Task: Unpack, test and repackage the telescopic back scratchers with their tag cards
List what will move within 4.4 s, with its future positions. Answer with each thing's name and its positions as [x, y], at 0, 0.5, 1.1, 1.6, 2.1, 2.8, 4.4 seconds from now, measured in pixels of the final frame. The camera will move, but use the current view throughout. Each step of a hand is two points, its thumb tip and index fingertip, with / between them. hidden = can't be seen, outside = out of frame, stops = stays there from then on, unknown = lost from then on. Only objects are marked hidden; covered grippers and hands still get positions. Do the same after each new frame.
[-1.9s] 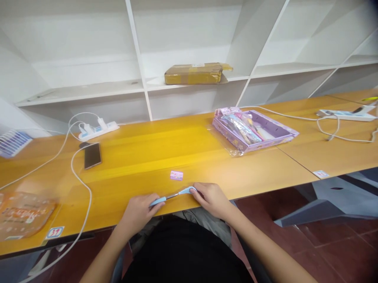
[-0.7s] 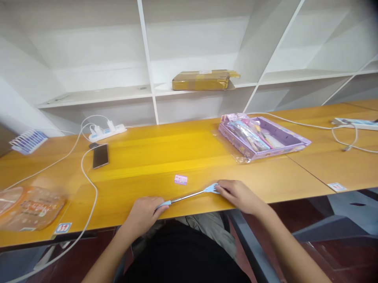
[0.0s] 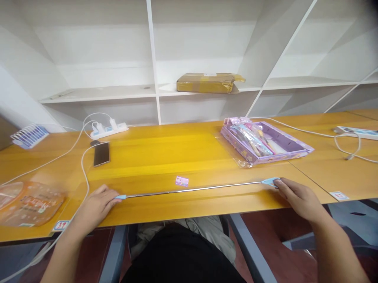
light blue telescopic back scratcher: [195, 189] [188, 192] [184, 191] [174, 201] [174, 202] [172, 199] [178, 181]
clear plastic sleeve: [234, 152] [234, 152] [234, 152] [234, 152] [234, 152] [234, 152] [187, 218]
left hand: [121, 199]/[119, 202] [120, 202]/[118, 206] [157, 203]/[158, 202] [165, 205]/[166, 207] [159, 208]/[166, 206] [155, 209]/[163, 208] [183, 207]/[180, 200]
right hand: [274, 182]/[280, 191] [264, 180]/[268, 188] [222, 183]/[222, 189] [193, 193]/[197, 202] [193, 193]/[198, 204] [244, 167]/[243, 167] [179, 207]/[169, 199]

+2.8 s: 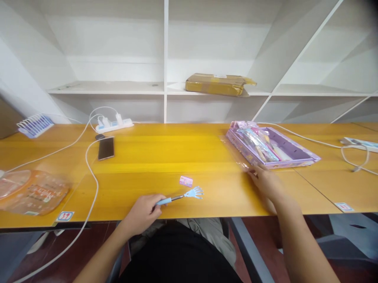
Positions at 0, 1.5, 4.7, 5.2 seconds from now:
light blue telescopic back scratcher: [177, 198] [183, 180] [202, 197] [207, 192]
clear plastic sleeve: [237, 156] [192, 217] [124, 197] [129, 190]
left hand: [159, 206]/[166, 206] [188, 206]/[185, 199] [170, 190]/[171, 187] [169, 185]/[173, 185]
right hand: [249, 171]/[248, 171] [185, 206]/[174, 197] [198, 198]/[191, 192] [200, 193]/[192, 190]

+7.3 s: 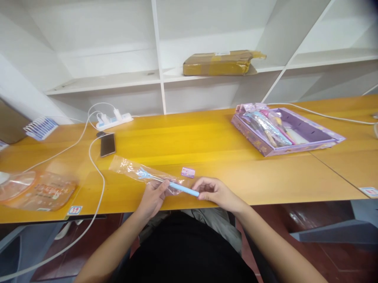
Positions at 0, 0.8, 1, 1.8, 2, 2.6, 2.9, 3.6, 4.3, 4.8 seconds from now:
light blue telescopic back scratcher: [168, 183] [155, 173] [158, 171] [167, 174] [168, 175] [168, 173] [169, 175] [180, 214] [181, 214] [185, 210]
clear plastic sleeve: [146, 175] [151, 169] [156, 170] [162, 167] [163, 168] [161, 165] [163, 166] [180, 208] [182, 208] [186, 204]
small pink tag card: [188, 172] [188, 172] [188, 172] [188, 172] [188, 172] [188, 172] [188, 172] [189, 171] [196, 173] [196, 159]
left hand: [170, 180]/[173, 184] [176, 185]/[180, 187] unknown
right hand: [196, 197]/[194, 190] [185, 204]/[182, 189] [187, 198]/[184, 200] [185, 192]/[183, 189] [188, 194]/[182, 197] [185, 190]/[185, 180] [182, 194]/[187, 192] [195, 181]/[190, 178] [196, 174]/[193, 177] [198, 161]/[197, 158]

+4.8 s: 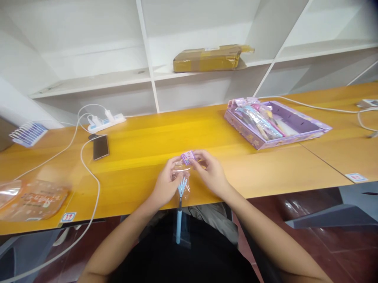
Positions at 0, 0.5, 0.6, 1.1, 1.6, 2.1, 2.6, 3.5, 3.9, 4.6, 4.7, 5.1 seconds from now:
small pink tag card: [188, 158] [189, 158] [189, 158] [188, 163] [187, 165] [184, 168] [182, 167] [181, 167] [182, 169] [178, 173] stops
left hand: [185, 172]/[183, 159] [186, 176]/[183, 160] [186, 176]/[183, 160] [186, 178]/[184, 160] [186, 179]/[184, 161] [182, 179]/[182, 160] [180, 179]/[179, 159] [182, 182]/[178, 156] [180, 171]/[182, 171] [177, 168]/[178, 170] stops
right hand: [190, 159]/[189, 156] [193, 160]/[191, 157] [194, 160]/[193, 156] [193, 162]/[189, 159] [193, 163]/[189, 160] [192, 167]/[186, 164] [190, 174]/[183, 160] [189, 175]/[180, 163] [190, 179]/[179, 170] [187, 182]/[177, 170] [186, 180]/[176, 172] [185, 178]/[177, 175]

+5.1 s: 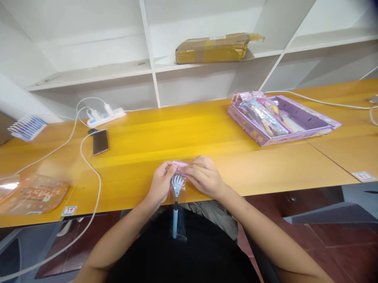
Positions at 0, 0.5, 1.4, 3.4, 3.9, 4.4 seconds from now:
light blue telescopic back scratcher: [176, 206] [177, 206] [184, 186] hidden hidden hidden
clear plastic sleeve: [178, 202] [178, 202] [180, 181] hidden hidden hidden
small pink tag card: [181, 168] [181, 168] [155, 154] hidden hidden hidden
bunch of packaged back scratchers: [262, 116] [262, 116] [262, 116] hidden [272, 98] [340, 63]
left hand: [179, 164]/[179, 167] [179, 165]/[179, 167] [169, 161]/[165, 160] [181, 171]/[184, 171] [182, 174]/[185, 172] [185, 177]/[186, 173]

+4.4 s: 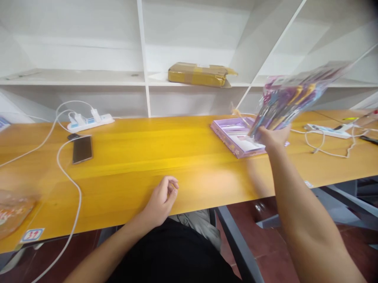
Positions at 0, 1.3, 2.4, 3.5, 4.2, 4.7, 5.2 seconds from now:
bunch of packaged back scratchers: [286, 102] [114, 136] [108, 142] stops
second light blue back scratcher: hidden hidden [141, 139] [163, 189] [146, 196] [143, 193] [162, 183]
second clear plastic sleeve: hidden hidden [139, 136] [166, 186] [145, 196] [144, 193] [190, 157]
second small pink tag card: hidden hidden [136, 114] [193, 167] [183, 178] [174, 182] [167, 183]
left hand: [176, 188]/[177, 184] [186, 205]/[187, 199] [183, 206]/[184, 208] [170, 190]/[170, 181] [171, 190]/[171, 180] [166, 186]/[162, 172] [160, 184]/[160, 183]
right hand: [259, 126]/[275, 116] [102, 146]/[121, 130] [139, 140]/[145, 145] [189, 171]/[193, 162] [188, 177]/[186, 177] [175, 182]/[168, 170] [199, 150]/[190, 154]

